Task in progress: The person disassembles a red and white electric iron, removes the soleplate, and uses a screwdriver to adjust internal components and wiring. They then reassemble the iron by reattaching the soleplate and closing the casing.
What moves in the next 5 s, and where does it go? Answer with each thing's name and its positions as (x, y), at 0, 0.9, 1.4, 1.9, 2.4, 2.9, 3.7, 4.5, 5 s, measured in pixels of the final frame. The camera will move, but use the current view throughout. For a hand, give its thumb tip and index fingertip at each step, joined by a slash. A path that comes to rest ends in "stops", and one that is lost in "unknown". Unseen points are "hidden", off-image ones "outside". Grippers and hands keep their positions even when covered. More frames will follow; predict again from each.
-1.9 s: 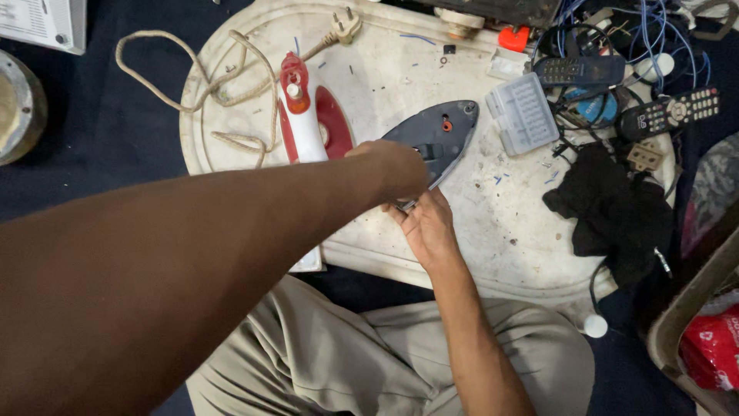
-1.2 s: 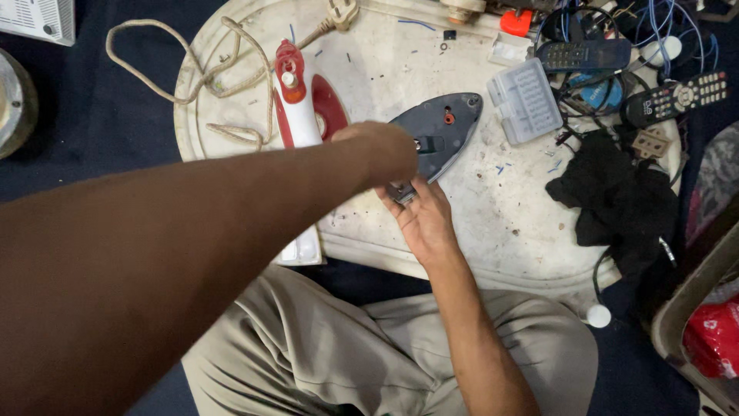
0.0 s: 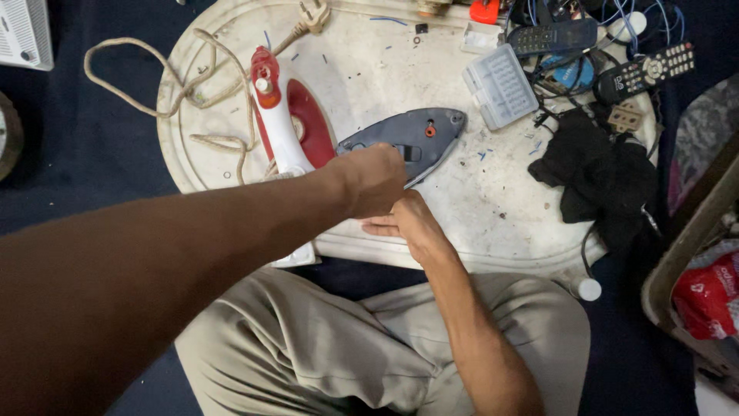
left hand: (373, 196)/(366, 186) (355, 214)/(346, 211) (374, 207)/(373, 209) (375, 214)/(373, 210) (412, 201)/(412, 179) (408, 164)/(391, 148) (393, 154)/(398, 152) (399, 151)/(392, 149) (415, 135)/(397, 136)
right hand: (386, 190)/(367, 196) (387, 183)/(387, 217) (392, 182)/(391, 210) (392, 181)/(389, 212) (395, 195)/(404, 177) (394, 197)/(393, 186) (397, 197)/(397, 193) (394, 192)/(399, 176) (392, 200)/(398, 189)

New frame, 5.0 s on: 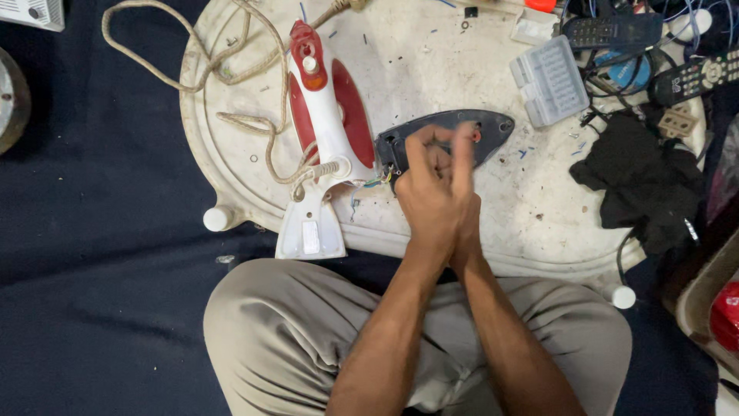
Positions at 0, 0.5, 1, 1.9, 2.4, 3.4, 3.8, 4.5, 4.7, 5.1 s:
dark grey iron soleplate: (446, 139) (450, 139) (452, 142) (451, 154) (454, 146) (455, 148) (443, 155) (439, 162) (442, 159) (447, 169)
green-handled screwdriver: hidden hidden hidden hidden hidden (440, 178) (419, 200) hidden hidden hidden
left hand: (467, 136)/(444, 135) (450, 148)/(447, 144) (440, 147)/(442, 156) (426, 207)/(423, 200) (439, 186)/(440, 168) (401, 164)/(400, 136) (392, 149)/(394, 119) (393, 157)/(393, 165) (392, 160)/(393, 162) (405, 175)/(395, 155)
right hand: (422, 199)/(428, 187) (424, 196)/(435, 184) (425, 198)/(423, 183) (412, 210)/(419, 185) (424, 193)/(432, 173) (438, 186)/(441, 157) (425, 216)/(434, 196) (419, 236)/(425, 240) (399, 223)/(405, 223) (412, 212)/(417, 221)

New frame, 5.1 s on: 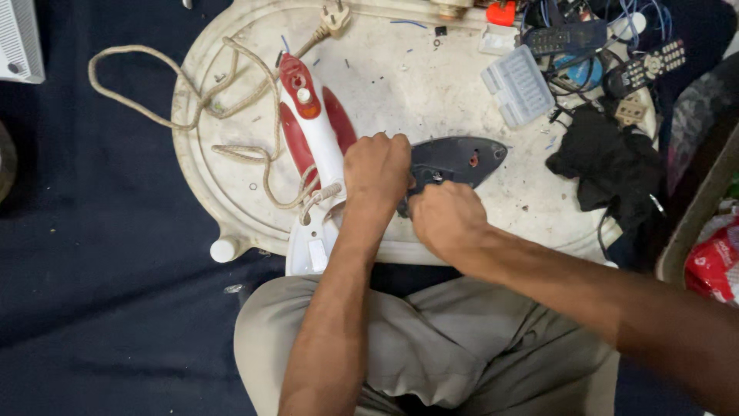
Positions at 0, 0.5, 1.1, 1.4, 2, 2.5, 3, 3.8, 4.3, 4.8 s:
left hand: (406, 176)/(395, 158) (398, 178)/(391, 167) (406, 189)/(392, 176) (403, 189)/(391, 174) (402, 185)/(392, 171) (405, 188)/(391, 172) (401, 191)/(391, 174) (402, 185)/(391, 170) (402, 184)/(392, 169) (399, 190)/(392, 175)
right hand: (419, 210)/(424, 218) (431, 212)/(439, 207) (439, 231)/(444, 226) (433, 237)/(434, 235) (422, 213)/(437, 214) (438, 235)/(444, 225) (440, 232)/(447, 228) (426, 229)/(443, 213) (428, 229)/(433, 228) (428, 238)/(427, 238)

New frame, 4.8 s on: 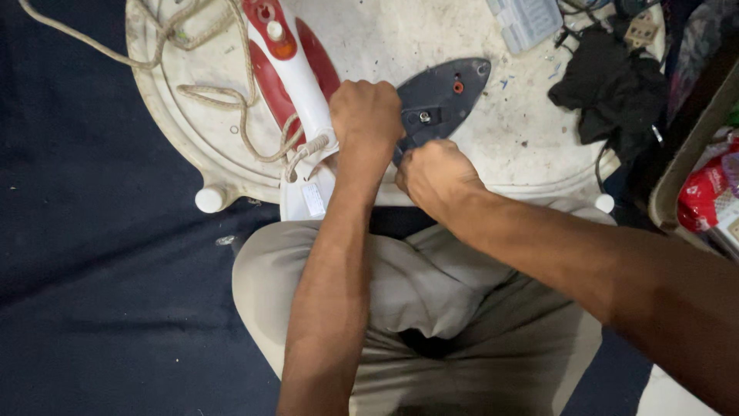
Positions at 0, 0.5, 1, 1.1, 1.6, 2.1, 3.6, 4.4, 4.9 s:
dark grey iron soleplate: (433, 105) (437, 104) (433, 105) (434, 101) (441, 99) (442, 80) (451, 71) (432, 90) (437, 90)
red and white iron body with cord: (298, 74) (298, 74) (298, 74) (298, 74) (298, 74) (298, 74) (298, 74) (312, 61) (323, 33)
green-handled screwdriver: hidden hidden hidden hidden (470, 176) (460, 150) hidden hidden hidden
left hand: (391, 129)/(383, 112) (386, 109)/(387, 106) (398, 128)/(379, 109) (399, 128)/(381, 108) (402, 118)/(388, 94) (430, 136)/(405, 45) (430, 53)/(413, 36) (305, 56)/(294, 1) (321, 15)/outside
right hand: (424, 181)/(422, 181) (419, 158)/(425, 166) (424, 169)/(442, 170) (425, 183)/(443, 178) (468, 141)/(466, 143) (466, 117)/(465, 112) (459, 93)/(470, 76) (452, 95)/(449, 82) (459, 95)/(455, 81)

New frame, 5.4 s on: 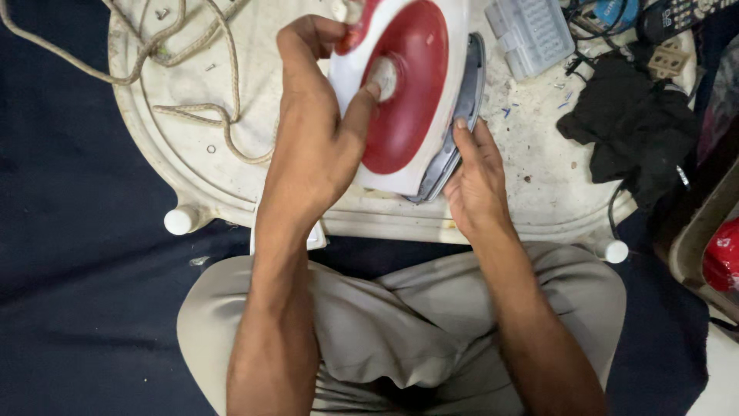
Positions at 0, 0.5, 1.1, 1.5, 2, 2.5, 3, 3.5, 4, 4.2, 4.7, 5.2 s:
red and white iron body with cord: (388, 86) (403, 113) (412, 121) (427, 134) (424, 139) (444, 129) (466, 109) (470, 106) (468, 108) (465, 109) (470, 108) (471, 106)
left hand: (370, 87)/(331, 38) (403, 105)/(366, 53) (414, 130)/(383, 67) (437, 167)/(412, 86) (452, 117)/(421, 68) (474, 106)/(447, 41) (366, 43)/(380, 47) (285, 136)/(311, 108) (311, 135)/(313, 133) (313, 133)/(314, 135) (363, 136)/(371, 140) (322, 130)/(323, 136)
right hand: (461, 123)/(450, 103) (469, 123)/(451, 102) (466, 126)/(452, 101) (450, 139)/(465, 102) (418, 171)/(450, 104) (452, 137)/(483, 89) (502, 109)/(493, 88) (508, 112)/(499, 89) (499, 111)/(496, 88) (496, 112)/(495, 86) (501, 111)/(495, 87) (503, 108)/(497, 88)

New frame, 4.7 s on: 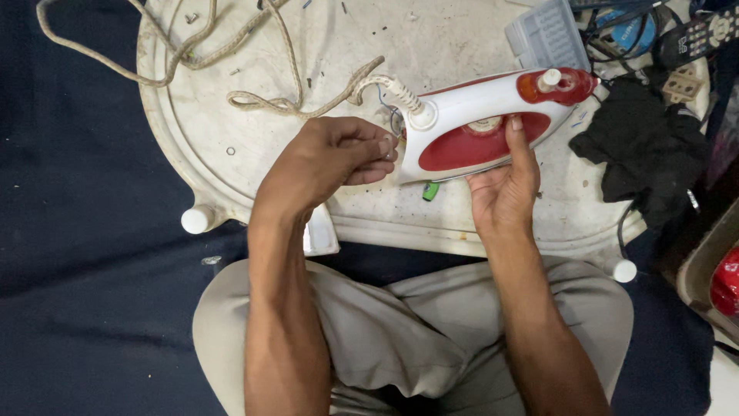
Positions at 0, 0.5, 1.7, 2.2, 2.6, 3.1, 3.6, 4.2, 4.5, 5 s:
dark grey iron soleplate: hidden hidden (418, 168) (419, 165) (410, 176) (370, 122) (384, 123) (382, 101) (415, 76) (460, 42)
red and white iron body with cord: (485, 121) (484, 120) (478, 126) (487, 134) (489, 146) (468, 126) (478, 101) (463, 139) (455, 140) (507, 123)
small white plastic spacer: (389, 143) hidden (380, 147) (395, 127) (419, 122) (429, 61) (419, 51) (462, 69) (448, 70) (500, 87)
left hand: (383, 143)/(389, 147) (343, 135)/(342, 141) (375, 154)/(385, 149) (391, 141)/(396, 117) (408, 134)/(421, 98) (418, 80)/(425, 63) (415, 66)/(422, 49) (453, 81)/(464, 70) (440, 90)/(447, 66) (492, 103)/(483, 81)
right hand: (518, 126)/(512, 102) (520, 123)/(513, 103) (519, 122)/(478, 99) (503, 131)/(472, 107) (474, 168)/(442, 142) (454, 164)/(394, 155) (474, 183)/(589, 138) (467, 173)/(479, 138) (462, 177)/(465, 146) (458, 163)/(480, 129)

